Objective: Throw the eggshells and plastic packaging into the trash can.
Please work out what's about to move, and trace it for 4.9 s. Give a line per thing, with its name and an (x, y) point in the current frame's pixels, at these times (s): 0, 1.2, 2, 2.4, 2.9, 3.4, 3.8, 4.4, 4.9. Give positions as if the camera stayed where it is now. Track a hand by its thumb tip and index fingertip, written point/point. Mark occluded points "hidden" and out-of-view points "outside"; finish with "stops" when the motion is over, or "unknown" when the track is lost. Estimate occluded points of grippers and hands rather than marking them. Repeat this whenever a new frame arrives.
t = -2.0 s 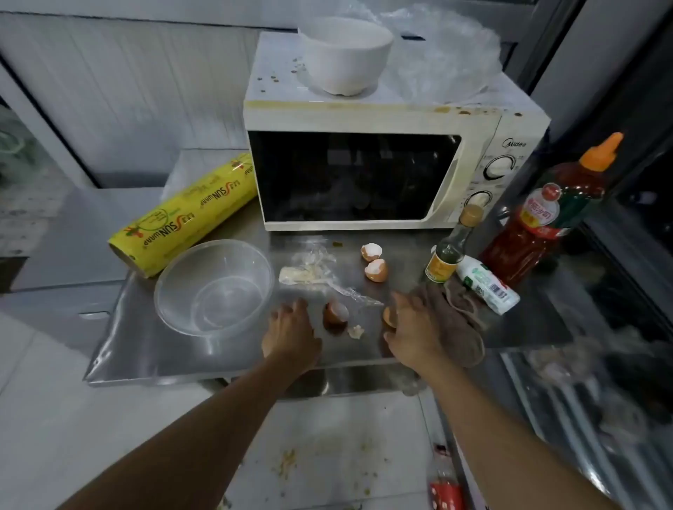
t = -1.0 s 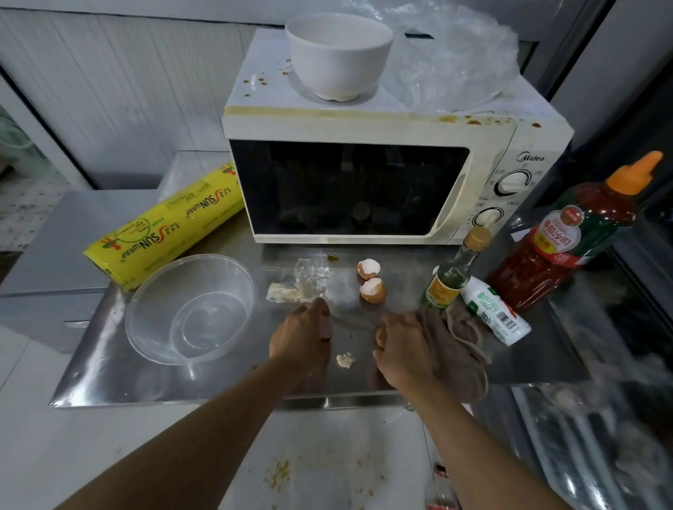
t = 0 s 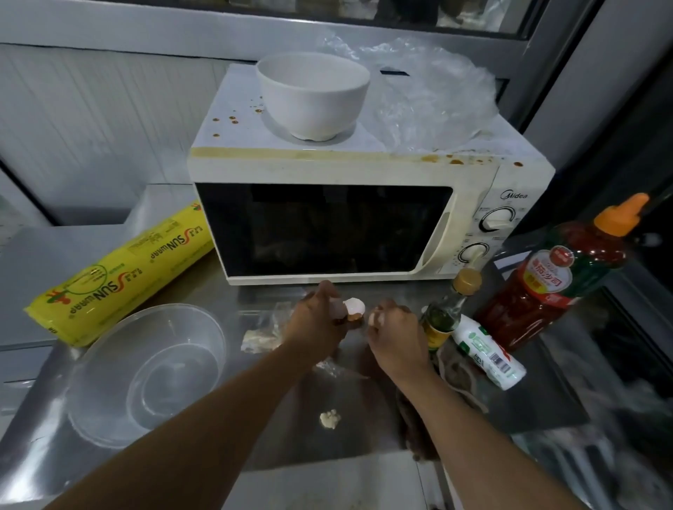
brown eggshell half: (336, 309) (338, 299) (277, 324) (279, 327) (283, 337) (270, 389) (271, 376) (227, 311) (232, 313)
brown eggshell half: (375, 319) (357, 282) (295, 308) (287, 314) hidden hidden hidden hidden hidden
clear plastic wrapper: (271, 334) (271, 334) (271, 334) (271, 334) (271, 334) (271, 334) (271, 334) (262, 345) (272, 340)
left hand: (348, 319)/(337, 296) (343, 324)/(335, 291) (294, 353)/(282, 310) (295, 355)/(283, 310) (298, 370)/(285, 321) (285, 423)/(271, 382) (283, 409)/(270, 372) (244, 342)/(228, 304) (251, 343)/(232, 305)
right hand: (373, 318)/(377, 309) (346, 284)/(352, 255) (297, 310)/(301, 277) (301, 316)/(286, 307) (337, 332)/(315, 288) (331, 421)/(328, 400) (328, 404)/(329, 402) (277, 346)/(275, 347) (293, 342)/(288, 340)

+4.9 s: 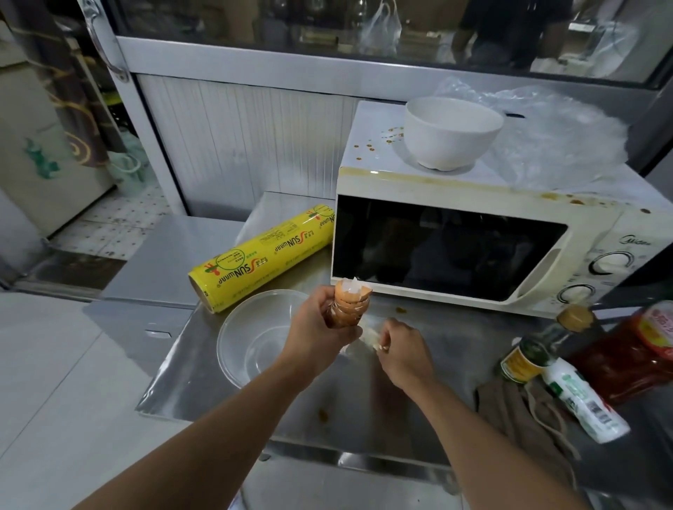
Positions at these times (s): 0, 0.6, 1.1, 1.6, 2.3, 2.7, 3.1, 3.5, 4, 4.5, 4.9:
brown eggshell half: (348, 305) (386, 329) (459, 474) hidden hidden hidden hidden hidden hidden hidden hidden
clear plastic wrapper: (367, 339) (484, 379) outside hidden hidden hidden hidden hidden hidden hidden hidden
left hand: (361, 334)/(352, 297) (416, 391)/(402, 332) outside unknown
right hand: (384, 344)/(381, 341) (472, 372)/(479, 356) outside unknown

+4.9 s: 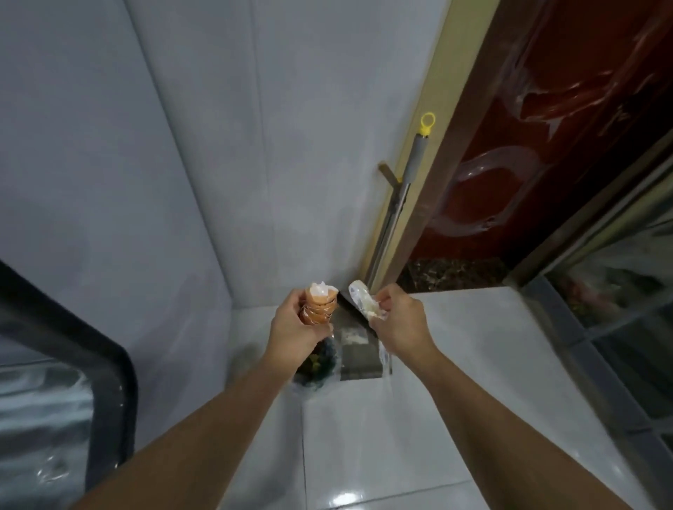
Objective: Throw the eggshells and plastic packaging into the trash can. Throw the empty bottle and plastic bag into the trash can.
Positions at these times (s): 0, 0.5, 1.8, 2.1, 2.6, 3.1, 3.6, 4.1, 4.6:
brown eggshell half: (319, 305) (311, 298) (319, 368) (319, 368) (319, 368) (319, 368) (319, 368) hidden hidden
clear plastic wrapper: (365, 301) (340, 289) (315, 357) (315, 357) (315, 357) (315, 357) hidden hidden hidden
left hand: (330, 331)/(322, 300) (330, 303)/(316, 286) (316, 361)/(302, 347) (315, 356)/(302, 344) (312, 333)/(298, 318) (282, 347)/(258, 329) outside unknown
right hand: (372, 317)/(376, 303) (350, 288)/(348, 285) (330, 354)/(325, 341) (329, 350)/(326, 334) (328, 333)/(326, 314) (309, 341)/(303, 306) outside/(179, 461) unknown

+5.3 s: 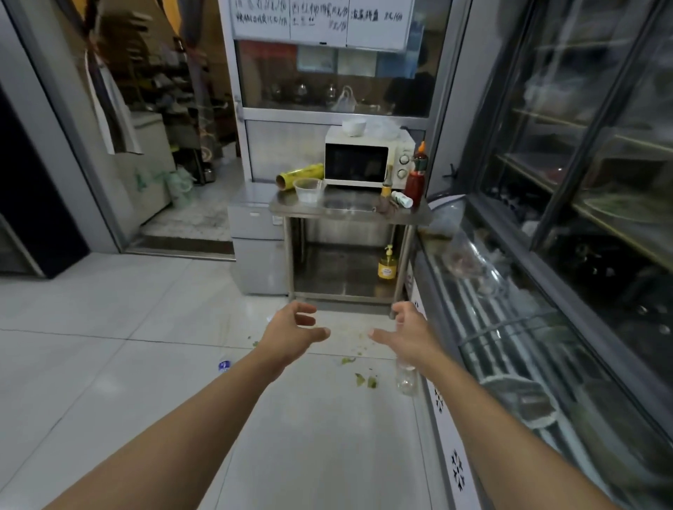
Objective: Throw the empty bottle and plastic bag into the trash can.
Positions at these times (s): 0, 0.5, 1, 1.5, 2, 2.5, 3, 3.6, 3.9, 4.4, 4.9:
small white drink bottle: (402, 199) (402, 199) (402, 199) (402, 199) (402, 199) (402, 199) (401, 193) (392, 157) (390, 147) (399, 142) (401, 142)
left hand: (329, 328)/(318, 309) (335, 227)/(328, 217) (360, 190)/(353, 183) (376, 174)/(370, 170) (380, 170)/(380, 166) (382, 182)/(381, 175) (379, 183)/(378, 180) (381, 153)/(377, 151) (377, 138)/(371, 136) (384, 129)/(379, 120) (377, 129)/(377, 128)
right hand: (365, 327)/(388, 305) (355, 235)/(373, 223) (373, 194)/(387, 188) (390, 180)/(401, 175) (393, 177)/(403, 174) (398, 193)/(408, 191) (397, 194)/(406, 195) (388, 161)/(393, 158) (385, 150)/(392, 148) (393, 144)/(400, 142) (394, 144)/(402, 143)

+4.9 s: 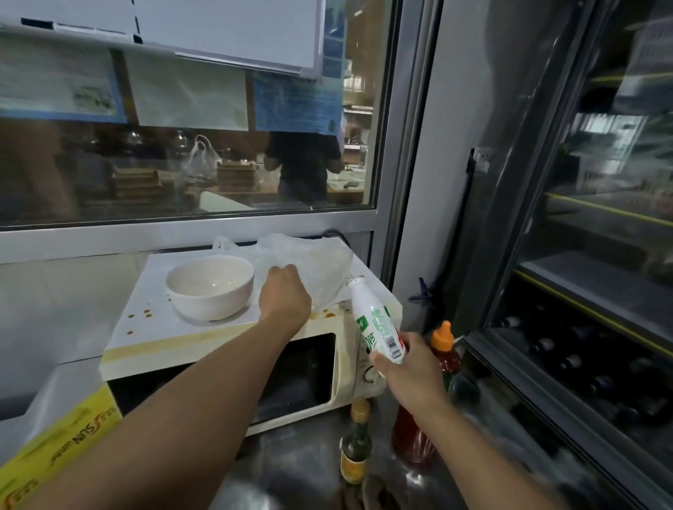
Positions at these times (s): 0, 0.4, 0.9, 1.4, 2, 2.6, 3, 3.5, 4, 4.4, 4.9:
small white drink bottle: (376, 321) (391, 322) (435, 384) outside hidden hidden hidden hidden hidden hidden hidden
translucent plastic bag: (310, 267) (335, 259) (334, 409) outside hidden hidden hidden hidden hidden hidden hidden
left hand: (292, 286)/(289, 278) (304, 282)/(309, 290) outside unknown
right hand: (370, 351)/(388, 335) (385, 356)/(405, 342) (457, 469)/(473, 436) outside unknown

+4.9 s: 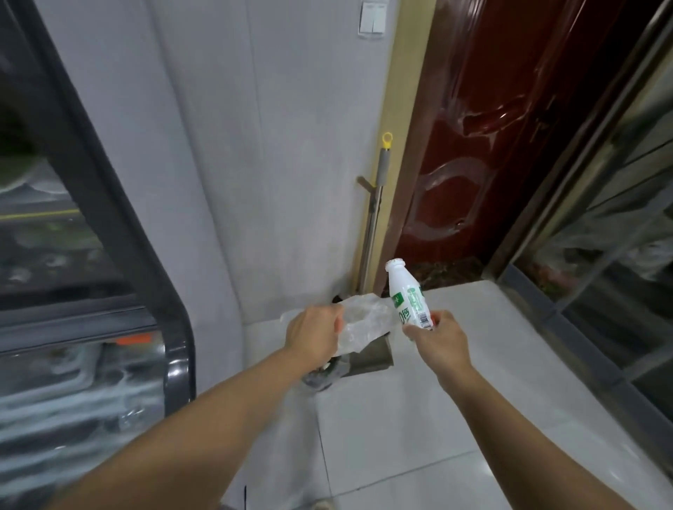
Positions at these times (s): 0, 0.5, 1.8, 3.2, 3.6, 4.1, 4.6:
small white drink bottle: (408, 295) (383, 270) (338, 320) (319, 354) stops
translucent plastic bag: (357, 322) (354, 289) (322, 336) (321, 342) stops
left hand: (323, 328)/(337, 327) (328, 293)/(338, 293) (309, 347)/(309, 347) (314, 362)/(309, 351) (314, 346)/(308, 338) (307, 303)/(293, 292) (316, 277)/(289, 266)
right hand: (403, 322)/(423, 315) (382, 286)/(393, 281) (343, 330)/(344, 320) (325, 362)/(325, 359) (329, 345)/(326, 338) (330, 298)/(329, 290) (335, 270)/(329, 246)

